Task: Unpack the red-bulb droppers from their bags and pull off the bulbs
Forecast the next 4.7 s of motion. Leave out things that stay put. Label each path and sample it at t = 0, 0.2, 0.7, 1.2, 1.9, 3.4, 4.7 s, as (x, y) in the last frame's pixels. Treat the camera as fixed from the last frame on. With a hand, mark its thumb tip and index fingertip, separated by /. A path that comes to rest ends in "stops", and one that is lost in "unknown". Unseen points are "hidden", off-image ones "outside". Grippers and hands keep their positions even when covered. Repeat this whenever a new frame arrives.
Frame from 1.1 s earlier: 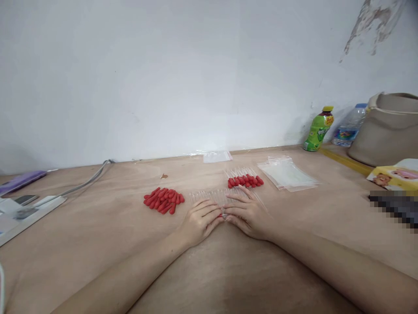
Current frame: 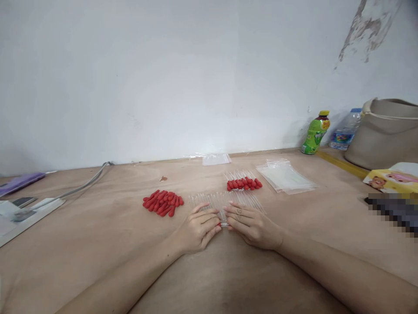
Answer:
red rubber bulb: (219, 225) (218, 227) (217, 227) (213, 225) (159, 188) hidden hidden
clear glass dropper tube: (229, 225) (228, 226) (228, 227) (228, 225) (237, 196) (236, 199) hidden
left hand: (218, 228)/(222, 226) (217, 229)/(221, 228) (216, 230)/(220, 229) (206, 223)/(213, 223) (161, 189)/(158, 186) (212, 228)/(219, 207) (215, 208)/(218, 217)
right hand: (231, 228)/(224, 223) (231, 229)/(225, 223) (235, 230)/(228, 226) (239, 224)/(230, 221) (237, 197)/(233, 195) (232, 201)/(231, 197) (220, 224)/(213, 222)

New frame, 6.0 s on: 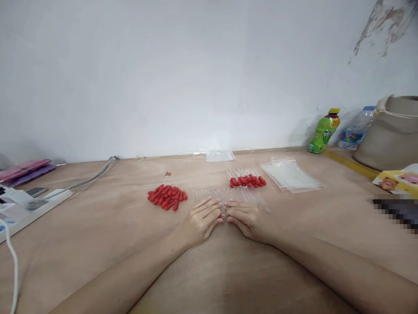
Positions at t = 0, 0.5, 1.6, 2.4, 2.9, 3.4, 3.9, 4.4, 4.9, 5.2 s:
red rubber bulb: (219, 217) (219, 220) (190, 188) (163, 193) (161, 192) hidden hidden hidden hidden hidden
clear glass dropper tube: (227, 217) (228, 220) (240, 198) (245, 198) (240, 196) hidden hidden hidden hidden hidden
red rubber bulb: hidden hidden hidden hidden hidden (233, 182) (231, 181) (223, 181) (216, 209) (218, 212)
clear glass dropper tube: hidden hidden hidden hidden hidden hidden (231, 172) (230, 168) (230, 209) (228, 212)
left hand: (220, 221)/(225, 213) (219, 223)/(223, 220) (188, 190)/(192, 189) (170, 201)/(164, 198) (165, 199)/(160, 197) (209, 202)/(209, 199) (241, 183)/(230, 183) (222, 185)/(219, 186) (211, 212)/(213, 207) (220, 216)/(223, 206)
right hand: (230, 220)/(222, 216) (232, 222)/(225, 220) (247, 202)/(240, 197) (246, 198)/(239, 196) (240, 196)/(234, 195) (226, 213)/(229, 200) (236, 210)/(238, 211) (240, 203)/(239, 188) (232, 213)/(226, 207) (231, 213)/(224, 210)

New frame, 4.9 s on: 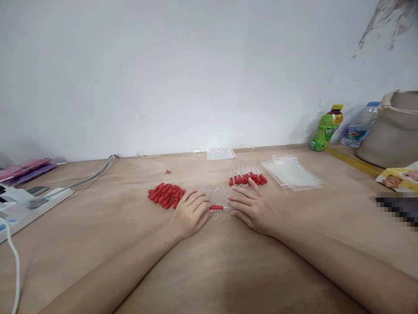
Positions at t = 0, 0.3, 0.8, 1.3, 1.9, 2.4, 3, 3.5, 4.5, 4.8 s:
red rubber bulb: (216, 208) (218, 211) (220, 212) (221, 215) (219, 217) (178, 183) (153, 188) hidden hidden hidden
clear glass dropper tube: (231, 208) (229, 211) (228, 212) (228, 215) (229, 217) (235, 205) (242, 197) (238, 193) hidden hidden
left hand: (211, 210)/(213, 205) (220, 215)/(223, 204) (223, 216)/(225, 206) (222, 219)/(223, 214) (222, 220)/(223, 215) (178, 186)/(180, 185) (158, 187)/(155, 188) (204, 205)/(207, 196) (238, 221)/(241, 203) (230, 213)/(234, 202)
right hand: (233, 211)/(227, 205) (232, 212)/(225, 208) (230, 213)/(221, 208) (232, 217)/(225, 215) (235, 218)/(227, 215) (243, 206)/(235, 201) (245, 201)/(235, 194) (241, 195)/(235, 192) (241, 179)/(246, 182) (242, 175)/(245, 183)

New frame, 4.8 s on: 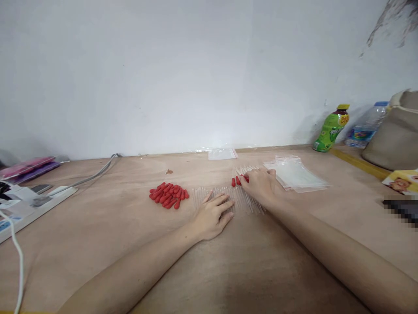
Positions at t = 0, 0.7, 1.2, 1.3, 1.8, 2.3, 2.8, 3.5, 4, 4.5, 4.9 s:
red rubber bulb: (246, 179) (234, 212) (230, 215) (231, 221) (233, 224) (235, 225) (272, 186) (269, 190) stops
clear glass dropper tube: (240, 172) (219, 214) (220, 216) (220, 220) (220, 224) (221, 225) (193, 194) (195, 203) (195, 202) hidden hidden
left hand: (232, 214)/(236, 203) (214, 217)/(218, 212) (218, 219)/(222, 213) (217, 221)/(222, 216) (214, 227)/(220, 226) (215, 228)/(221, 227) (191, 200)/(196, 195) (197, 204)/(199, 203) (199, 209)/(200, 205) (197, 217)/(206, 206) (198, 216)/(209, 208)
right hand: (244, 175)/(247, 183) (240, 213)/(235, 212) (232, 218)/(228, 216) (232, 222)/(227, 219) (235, 227)/(228, 223) (241, 227)/(232, 224) (268, 187)/(266, 185) (270, 189)/(267, 190) (273, 182)/(271, 180) (266, 176)/(270, 185) (266, 175)/(269, 182)

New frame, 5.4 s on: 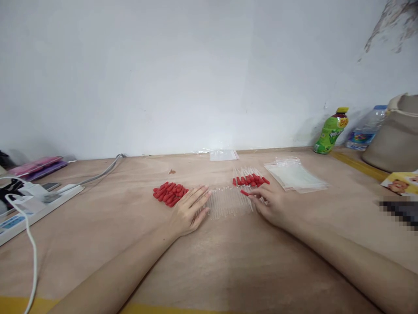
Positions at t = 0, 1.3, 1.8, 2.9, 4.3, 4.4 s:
red rubber bulb: (246, 194) hidden (236, 220) (271, 187) stops
clear glass dropper tube: (234, 188) (223, 217) (224, 220) (202, 197) hidden hidden
clear glass dropper tube: hidden hidden hidden hidden (257, 165) (259, 156)
left hand: (206, 209)/(213, 194) (222, 220)/(225, 221) (219, 222)/(225, 221) (203, 203)/(206, 193) (216, 218)/(219, 198) (214, 214)/(217, 195)
right hand: (253, 195)/(250, 195) (234, 220)/(228, 216) (241, 222)/(233, 218) (272, 187)/(268, 186) (269, 172)/(268, 171) (271, 171)/(269, 169)

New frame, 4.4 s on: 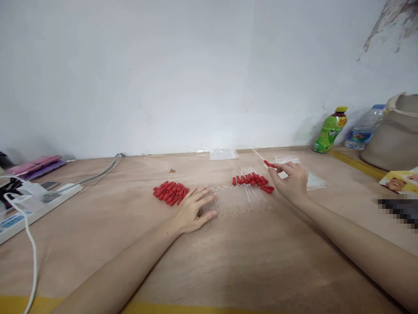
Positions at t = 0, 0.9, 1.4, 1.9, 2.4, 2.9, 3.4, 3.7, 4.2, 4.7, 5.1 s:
red rubber bulb: (269, 164) (235, 213) (235, 214) (238, 216) (283, 181) (278, 180) (274, 185) (273, 185) (272, 185) (272, 185) hidden
clear glass dropper tube: (258, 154) (225, 212) (224, 213) (226, 215) (191, 186) (195, 199) hidden hidden hidden hidden hidden
red-bulb glass dropper: hidden hidden hidden hidden hidden hidden hidden hidden hidden (264, 171) (244, 195)
left hand: (214, 212)/(217, 194) (226, 215)/(228, 210) (224, 217)/(228, 214) (220, 219)/(226, 217) (187, 192)/(193, 187) (196, 200)/(199, 197) (205, 213)/(212, 199) (204, 210)/(210, 199) (204, 208)/(211, 200) (204, 209)/(211, 200) (208, 207)/(213, 190)
right hand: (270, 170)/(268, 168) (234, 218)/(228, 207) (236, 217)/(230, 214) (244, 219)/(235, 215) (274, 181)/(274, 176) (276, 181)/(276, 176) (275, 183)/(274, 183) (276, 183)/(273, 183) (269, 176)/(271, 179) (265, 172)/(269, 176) (250, 197)/(245, 193)

